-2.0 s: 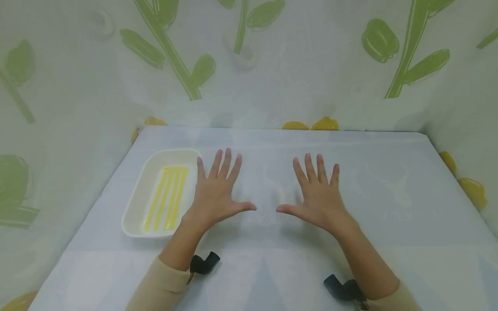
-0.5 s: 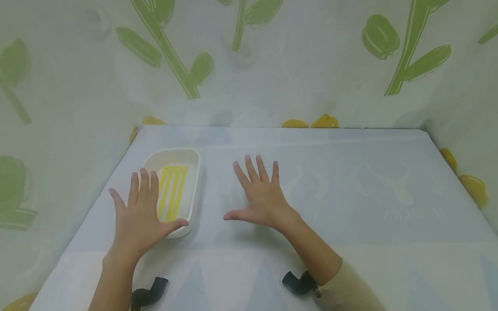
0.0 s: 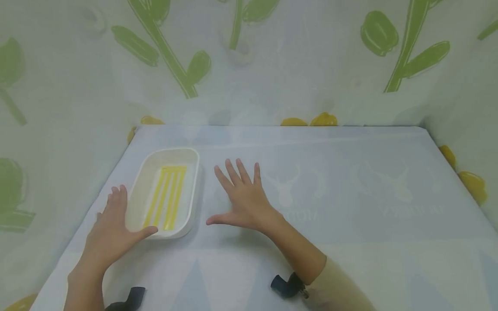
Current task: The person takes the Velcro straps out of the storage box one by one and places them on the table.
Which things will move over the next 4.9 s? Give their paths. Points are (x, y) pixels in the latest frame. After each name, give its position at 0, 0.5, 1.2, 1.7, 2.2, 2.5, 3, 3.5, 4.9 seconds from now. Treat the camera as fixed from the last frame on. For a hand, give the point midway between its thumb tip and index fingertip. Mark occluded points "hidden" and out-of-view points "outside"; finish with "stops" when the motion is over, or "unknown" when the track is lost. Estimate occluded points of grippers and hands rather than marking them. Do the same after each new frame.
white plastic storage box: (162, 193) (162, 193) (167, 192) (176, 190) (182, 189) (187, 189) (196, 190) (204, 192) (233, 195)
yellow Velcro strap: (154, 198) (154, 198) (158, 196) (166, 194) (171, 192) (176, 192) (184, 193) (192, 194) (217, 197)
yellow Velcro strap: (163, 198) (163, 198) (167, 196) (174, 194) (180, 193) (184, 193) (193, 193) (200, 195) (225, 198)
yellow Velcro strap: (171, 198) (171, 198) (175, 196) (183, 194) (189, 193) (193, 192) (201, 193) (209, 196) (235, 198)
left hand: (135, 208) (130, 214) (135, 213) (145, 211) (152, 210) (156, 209) (167, 211) (175, 214) (207, 216)
right hand: (209, 194) (197, 198) (191, 203) (196, 200) (202, 201) (207, 202) (217, 205) (225, 208) (258, 212)

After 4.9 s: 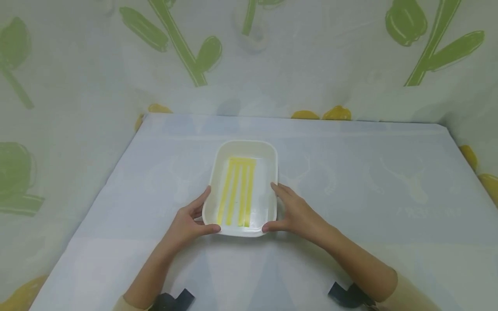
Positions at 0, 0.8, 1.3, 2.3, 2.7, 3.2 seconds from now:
white plastic storage box: (241, 188) (264, 188) (281, 184) (289, 183) stops
yellow Velcro strap: (226, 190) (245, 190) (259, 188) (266, 187) stops
yellow Velcro strap: (233, 191) (253, 191) (267, 189) (275, 188) stops
yellow Velcro strap: (243, 192) (263, 192) (277, 190) (284, 188) stops
left hand: (214, 209) (238, 208) (255, 205) (262, 198) stops
right hand: (266, 207) (291, 206) (309, 202) (320, 191) (307, 172) (285, 154)

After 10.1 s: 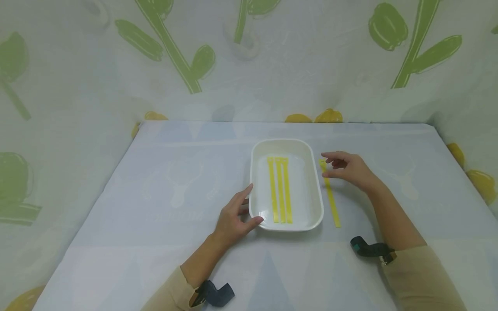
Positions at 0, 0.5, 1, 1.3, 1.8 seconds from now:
right hand: (322, 165) (312, 152) (295, 148) (284, 143) (268, 146)

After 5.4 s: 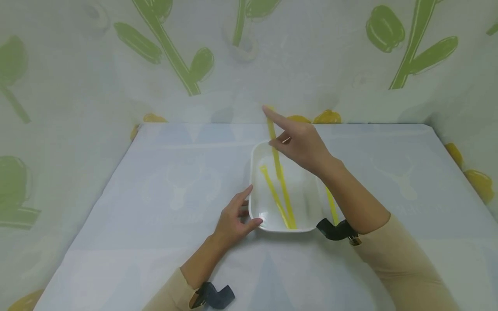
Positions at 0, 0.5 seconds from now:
yellow Velcro strap: (275, 145) (308, 148)
right hand: (267, 127) (303, 131)

